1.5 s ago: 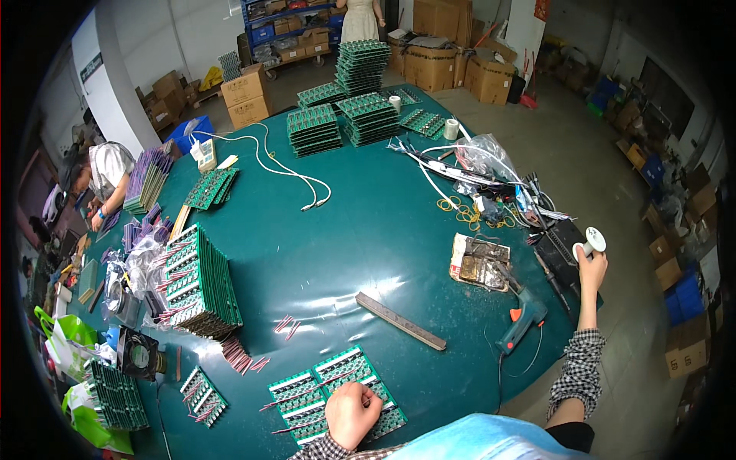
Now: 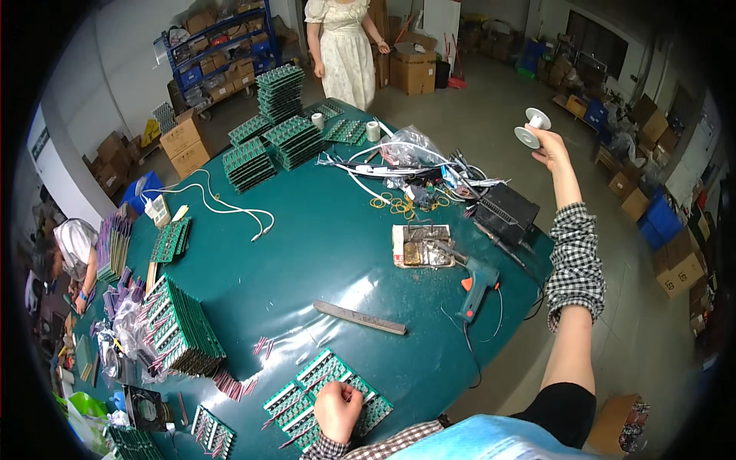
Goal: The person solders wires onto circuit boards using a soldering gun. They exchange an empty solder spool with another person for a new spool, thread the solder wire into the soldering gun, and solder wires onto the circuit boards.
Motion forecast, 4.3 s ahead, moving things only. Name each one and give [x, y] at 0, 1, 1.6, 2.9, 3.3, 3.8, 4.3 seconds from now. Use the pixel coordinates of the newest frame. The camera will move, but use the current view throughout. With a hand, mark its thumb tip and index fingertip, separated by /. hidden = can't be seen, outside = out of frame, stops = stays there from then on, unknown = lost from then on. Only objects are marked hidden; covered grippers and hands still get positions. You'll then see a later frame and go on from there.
empty white solder spool: [532, 128] [561, 147] [611, 159] hidden hidden hidden hidden
teal soldering gun: [478, 276] [478, 276] [478, 276] [478, 276] [481, 270] [513, 260] [507, 284]
left hand: [353, 393]/[349, 398] [351, 391]/[346, 391] [345, 387]/[340, 390] [344, 381]/[337, 385] [349, 391]/[346, 390] [358, 391]/[349, 387] [360, 388]/[351, 377]
right hand: [526, 125]/[528, 130] [553, 147]/[557, 142] [602, 156]/[608, 153] [629, 231]/[628, 227] [470, 291]/[489, 289] [493, 278]/[497, 274] [487, 293]/[490, 284]

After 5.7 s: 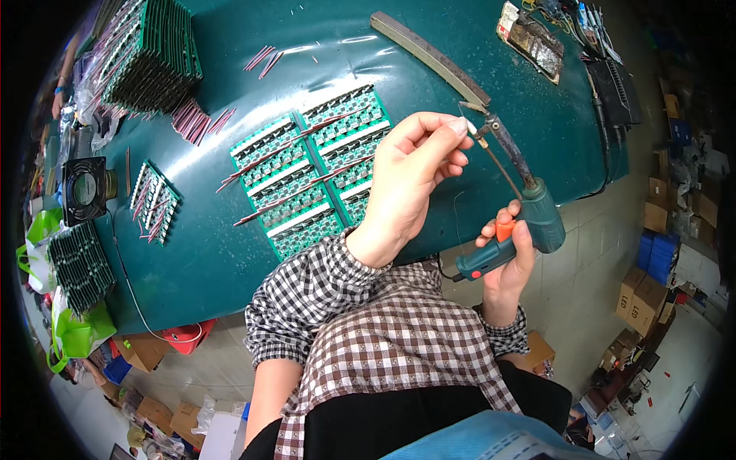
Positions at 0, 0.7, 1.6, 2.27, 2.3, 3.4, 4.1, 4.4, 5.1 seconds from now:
teal soldering gun: [537, 216] [647, 245] [569, 217] [555, 219] [555, 216] [538, 203] [531, 206] [529, 208] [528, 211]
left hand: [456, 126]/[461, 128] [372, 158]/[366, 151] [388, 163]/[384, 165] [352, 128]/[340, 127] [348, 130]/[337, 131] [369, 164]/[365, 160] [375, 162]/[372, 158] stops
right hand: [520, 223]/[512, 207] [641, 257]/[633, 221] [553, 227]/[524, 212] [553, 214]/[534, 201] [550, 211]/[531, 199] [528, 216]/[507, 196] [515, 223]/[500, 203] [510, 225]/[498, 205] [506, 231]/[498, 206]

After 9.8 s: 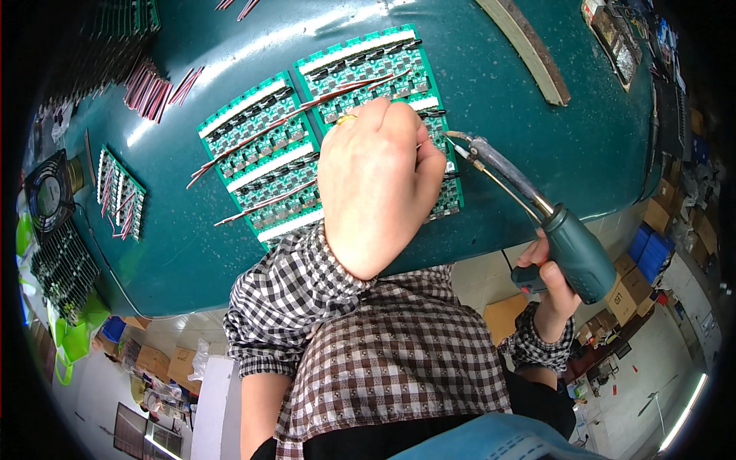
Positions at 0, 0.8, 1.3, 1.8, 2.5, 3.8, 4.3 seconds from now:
teal soldering gun: [576, 251] [571, 251] [569, 251] [568, 250] [570, 252] [609, 184] [614, 200]
short red and white wire: [421, 144] [417, 148] [417, 147] hidden hidden [402, 145] [402, 145]
short red and white wire: hidden hidden hidden hidden hidden outside [196, 205]
right hand: [545, 269]/[541, 225] [542, 270]/[537, 225] [537, 268]/[534, 225] [535, 265]/[532, 226] [540, 269]/[537, 227] [619, 192]/[596, 168] [617, 204]/[596, 182]

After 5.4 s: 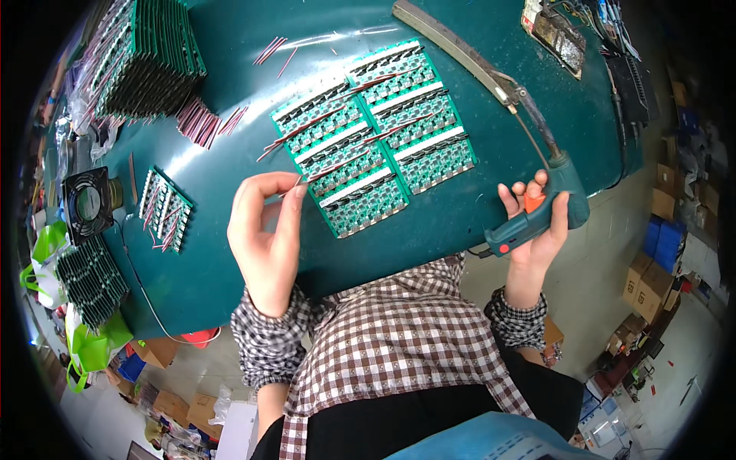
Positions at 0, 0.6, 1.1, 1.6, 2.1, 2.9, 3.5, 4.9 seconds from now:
teal soldering gun: [563, 192] [561, 173] [549, 161] [527, 127] [536, 98] [513, 107] [525, 141] [565, 193]
full spool of solder wire: hidden hidden hidden hidden hidden [652, 222] [583, 139] [597, 139]
short red and white wire: [287, 191] [282, 90] [279, 87] stops
left hand: [296, 186]/[290, 181] [277, 89]/[273, 84] [266, 73]/[264, 61] [471, 174]/[471, 147] [479, 169]/[471, 141] [470, 198]/[453, 152] [484, 226]/[473, 190] [455, 226]/[447, 191]
right hand: [565, 193]/[539, 176] [565, 178]/[537, 162] [548, 150]/[515, 135] [534, 135]/[496, 102] [625, 283]/[624, 270] [630, 193]/[641, 191] [551, 128]/[577, 124] [549, 202]/[524, 156]

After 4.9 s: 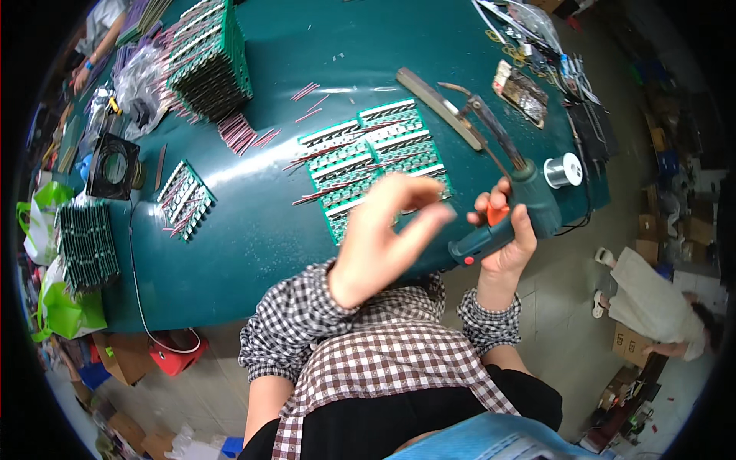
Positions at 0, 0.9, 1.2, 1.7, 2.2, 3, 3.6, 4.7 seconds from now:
teal soldering gun: [534, 201] [504, 197] [491, 143] [563, 209] [543, 197] [495, 187] [483, 195] [477, 204]
short red and white wire: hidden hidden hidden hidden [275, 140] [415, 221] stops
left hand: [447, 223]/[441, 195] [376, 143]/[376, 132] [476, 234]/[509, 230] [325, 200]/[327, 182] [270, 149]/[262, 147] [386, 239]/[392, 228] [386, 254]/[390, 240] [408, 235]/[403, 226]
right hand: [521, 208]/[500, 179] [476, 198]/[464, 182] [457, 149]/[464, 145] [559, 214]/[541, 194] [540, 203]/[518, 189] [447, 216]/[461, 174] [429, 211]/[446, 175] [419, 224]/[433, 188]

